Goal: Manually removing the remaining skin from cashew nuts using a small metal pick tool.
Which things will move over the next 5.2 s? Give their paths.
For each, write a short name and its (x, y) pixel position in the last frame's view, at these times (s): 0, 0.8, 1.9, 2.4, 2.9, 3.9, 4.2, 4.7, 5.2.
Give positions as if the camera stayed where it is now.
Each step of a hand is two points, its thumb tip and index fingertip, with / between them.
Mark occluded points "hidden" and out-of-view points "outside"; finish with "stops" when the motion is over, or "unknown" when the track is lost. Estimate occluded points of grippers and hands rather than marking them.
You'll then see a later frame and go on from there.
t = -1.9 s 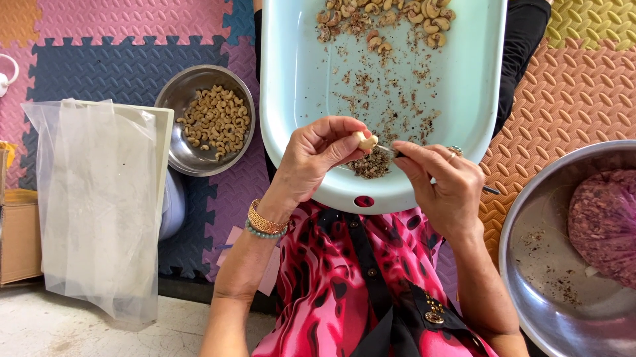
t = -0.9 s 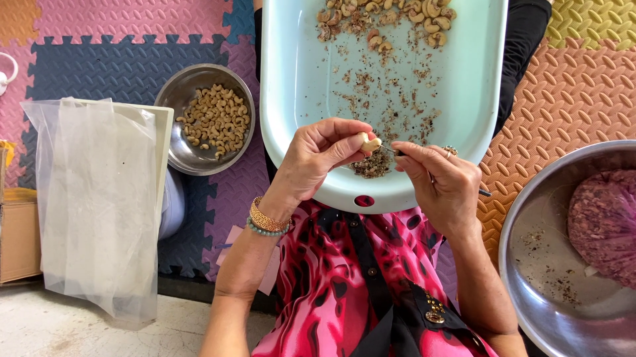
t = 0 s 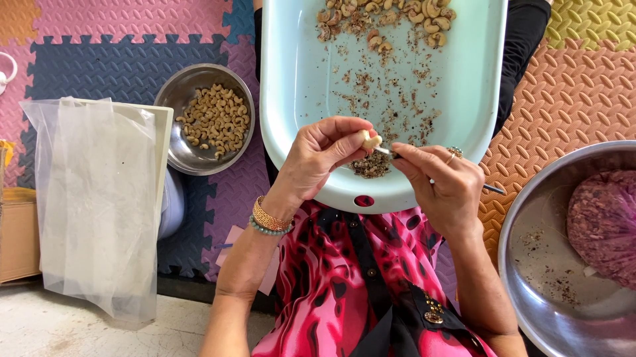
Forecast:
pale cashew nut: (371, 142) (365, 133) (374, 153) (363, 143) (363, 144) (356, 149) (351, 147) (359, 141) (361, 141)
small metal pick tool with black handle: (396, 156) (402, 150) (407, 162) (393, 163) (392, 162) (383, 158) (380, 156) (394, 159) (390, 162)
left hand: (358, 136)/(365, 124) (363, 143)/(357, 112) (372, 167)/(374, 142) (367, 155)/(360, 133) (370, 154)/(357, 139) (364, 157)/(350, 145) (359, 156)/(347, 144) (359, 146)/(350, 133) (364, 150)/(353, 136)
right hand: (400, 157)/(398, 147) (405, 153)/(399, 144) (387, 166)/(390, 159) (396, 167)/(388, 151) (395, 166)/(387, 151) (386, 159)/(380, 145) (385, 158)/(380, 147) (394, 163)/(388, 148) (391, 165)/(385, 151)

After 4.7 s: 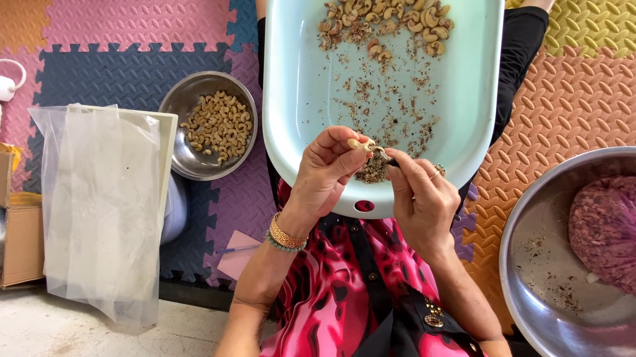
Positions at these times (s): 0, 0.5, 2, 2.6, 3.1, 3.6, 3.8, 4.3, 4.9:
left hand: (360, 150)/(351, 137) (364, 154)/(353, 140) (360, 150)/(357, 136) (361, 154)/(358, 140) (362, 151)/(356, 138) (363, 150)/(356, 139) (358, 147)/(356, 137) (364, 143)/(363, 132) (362, 150)/(362, 139)
right hand: (394, 166)/(388, 152) (391, 169)/(385, 155) (398, 165)/(386, 158) (396, 167)/(381, 167) (392, 167)/(389, 155) (392, 161)/(389, 151) (392, 163)/(386, 153) (398, 161)/(391, 151) (406, 161)/(394, 155)

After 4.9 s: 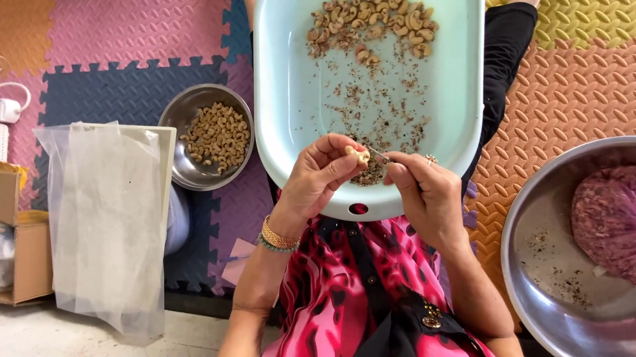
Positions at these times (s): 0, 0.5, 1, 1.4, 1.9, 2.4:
pale cashew nut: (358, 154) (354, 153) (350, 143) hidden hidden hidden
small metal pick tool with black handle: (392, 163) (384, 165) (390, 159) (400, 163) (406, 149) (418, 140)
left hand: (352, 155)/(352, 144) (348, 153)/(350, 142) (346, 145)/(343, 134) (355, 155)/(363, 147) (375, 162)/(385, 151) (216, 118)/(217, 113)
right hand: (394, 164)/(383, 159) (388, 166)/(376, 166) (396, 164)/(382, 162) (406, 167)/(394, 163) (407, 156)/(399, 149) (417, 143)/(412, 136)

